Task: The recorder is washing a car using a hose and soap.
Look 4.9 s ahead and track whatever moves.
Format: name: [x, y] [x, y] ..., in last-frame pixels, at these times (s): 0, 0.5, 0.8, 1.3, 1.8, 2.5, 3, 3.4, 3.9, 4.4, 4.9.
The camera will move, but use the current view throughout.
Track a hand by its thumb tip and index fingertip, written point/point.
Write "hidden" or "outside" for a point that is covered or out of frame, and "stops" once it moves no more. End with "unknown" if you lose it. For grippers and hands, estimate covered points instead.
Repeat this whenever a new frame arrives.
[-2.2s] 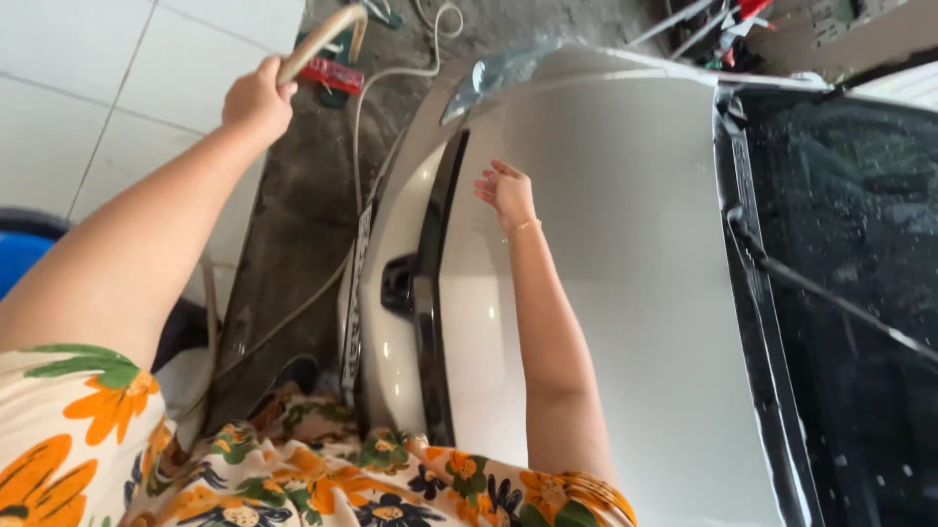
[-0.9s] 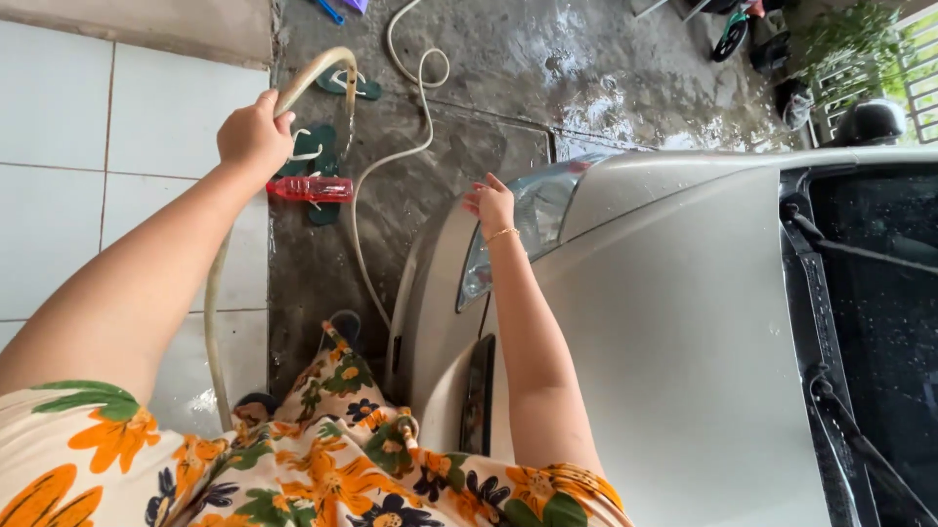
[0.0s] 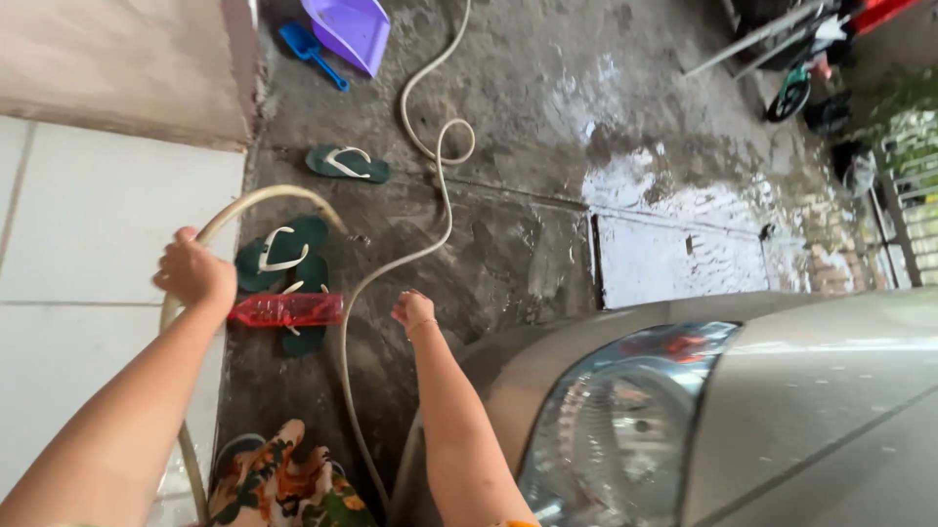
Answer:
long beige water hose: [227, 215] [408, 262] [410, 253] [375, 254] [417, 206] [425, 224] [507, 251] [498, 202] [525, 196] [651, 220] [474, 259]
left hand: [210, 258]/[193, 235] [295, 240]/[288, 216] [328, 246]/[323, 232] [408, 216]/[402, 227] [398, 277]/[384, 277] [490, 116]/[497, 110] [465, 207]/[469, 221] [490, 79]/[487, 94] [579, 82]/[564, 86] [638, 268]/[638, 250] [459, 293]/[446, 282]
right hand: [405, 296]/[407, 287] [377, 271]/[393, 280] [390, 248]/[391, 259] [378, 261]/[359, 265] [405, 210]/[403, 219] [479, 213]/[442, 207] [521, 184]/[523, 191] [523, 254]/[515, 235] [519, 245]/[517, 240] [642, 330]/[589, 285] [555, 200]/[555, 197]

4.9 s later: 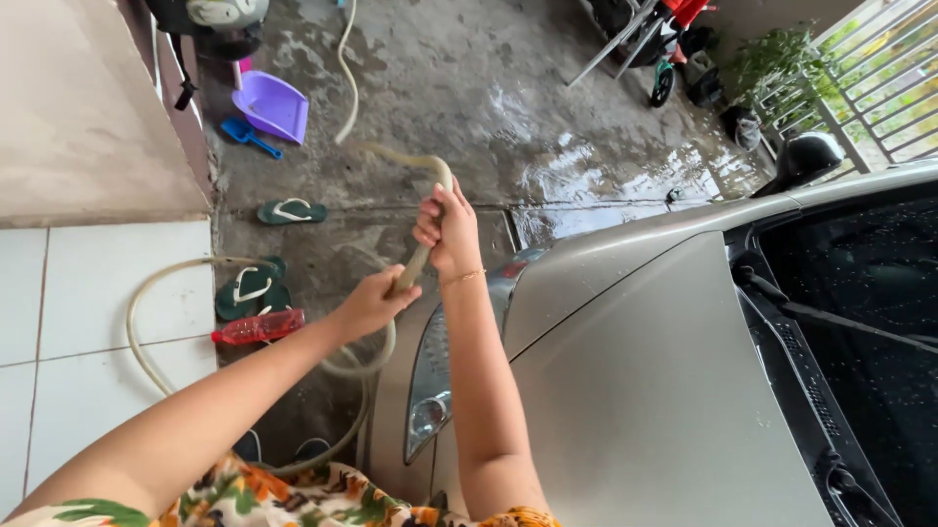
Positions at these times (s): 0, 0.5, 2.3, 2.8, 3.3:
long beige water hose: [416, 263] [411, 160] [545, 428] outside outside
left hand: [419, 295]/[407, 293] [399, 181]/[386, 195] unknown
right hand: [442, 188]/[443, 186] [506, 104]/[493, 100] [524, 433]/[512, 437] outside outside

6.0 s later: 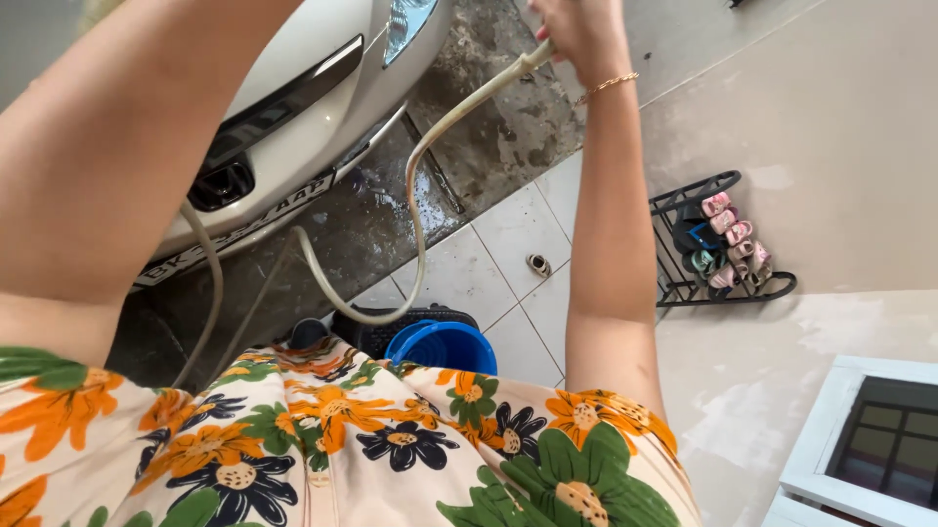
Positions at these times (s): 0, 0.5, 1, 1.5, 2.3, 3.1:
long beige water hose: [506, 76] [481, 141] [523, 142] [443, 33] [444, 116] [414, 134]
right hand: [532, 2]/[536, 16] [522, 54]/[504, 68] [483, 20]/[492, 27] [457, 55]/[447, 34] [445, 119]/[458, 110] [420, 143]/[417, 142]

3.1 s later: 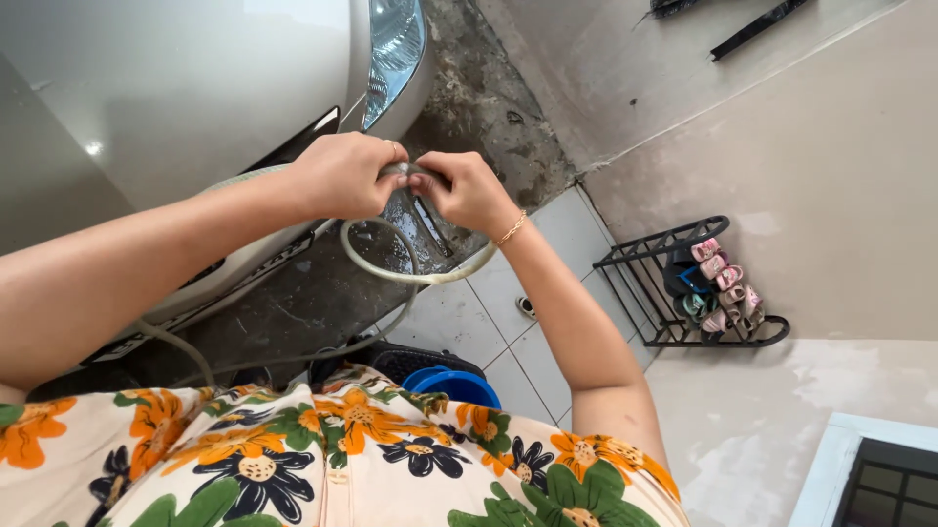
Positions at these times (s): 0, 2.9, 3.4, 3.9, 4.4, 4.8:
long beige water hose: [410, 170] hidden [524, 52] [513, 65] [423, 61] outside

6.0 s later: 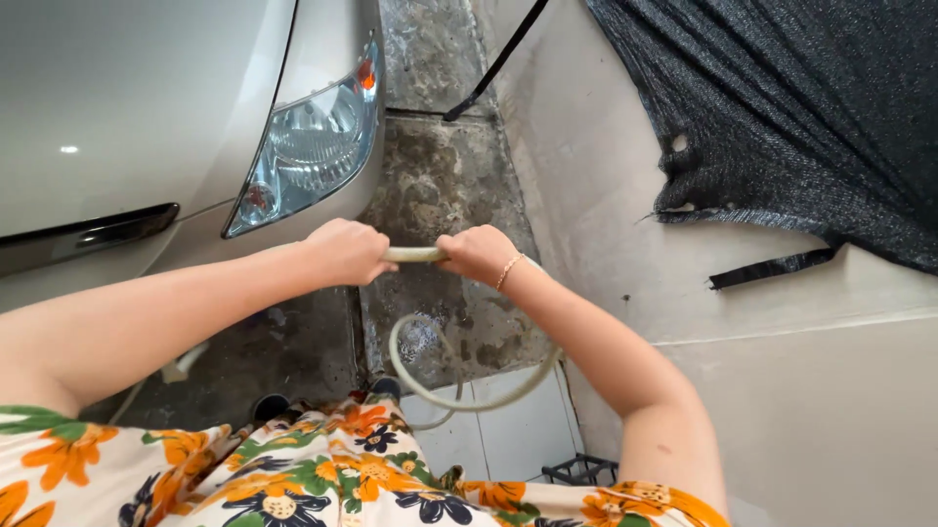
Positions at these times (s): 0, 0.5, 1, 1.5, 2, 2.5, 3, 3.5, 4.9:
long beige water hose: [415, 255] [401, 205] [411, 174] [464, 141] [488, 123] [437, 133] [483, 96] [418, 66] [416, 191]
left hand: [392, 271]/[365, 260] [382, 218]/[377, 197] [365, 193]/[353, 176] [414, 129]/[392, 121] [316, 118]/[281, 107] [430, 143]/[408, 127] [392, 109]/[360, 108] [351, 148]/[299, 97] [407, 141]/[414, 172]
right hand: [442, 259]/[454, 248] [418, 222]/[430, 209] [446, 183]/[459, 185] [444, 229]/[464, 219] [499, 179]/[504, 194] [440, 146]/[451, 131] [475, 205]/[473, 207] [513, 63]/[517, 57] [432, 216]/[433, 200]

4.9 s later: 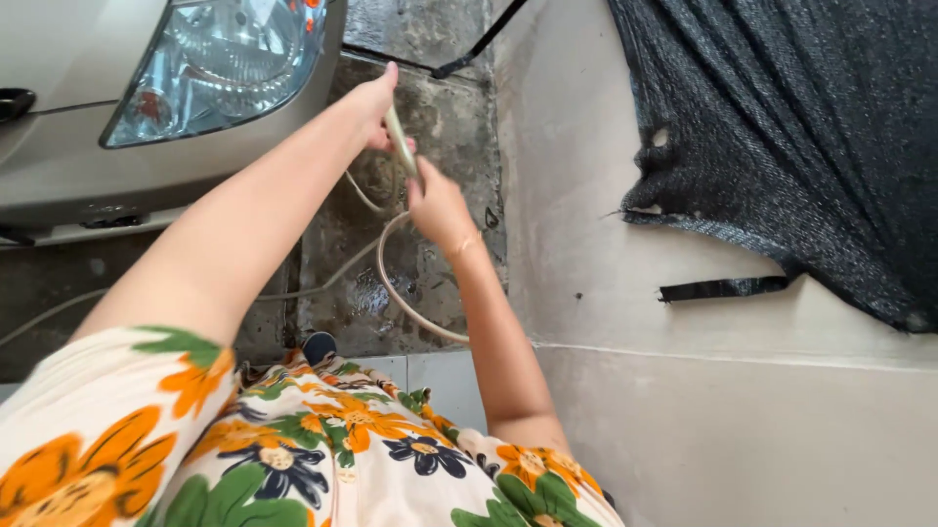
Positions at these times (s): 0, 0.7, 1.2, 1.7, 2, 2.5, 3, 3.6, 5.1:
long beige water hose: [402, 143] [483, 160] [447, 146] [483, 116] [493, 149] [500, 107] [491, 92] outside outside
left hand: [400, 84]/[403, 120] [462, 197]/[473, 207] [466, 60]/[466, 86] [468, 136]/[482, 139] [457, 121]/[473, 135] [513, 4]/[509, 13] [495, 132]/[498, 127] [441, 18]/[444, 29] outside
right hand: [413, 178]/[418, 159] [529, 65]/[500, 63] [463, 177]/[463, 165] [548, 67]/[509, 78] [526, 53]/[519, 73] [481, 152]/[481, 161] [530, 12]/[512, 9] outside outside

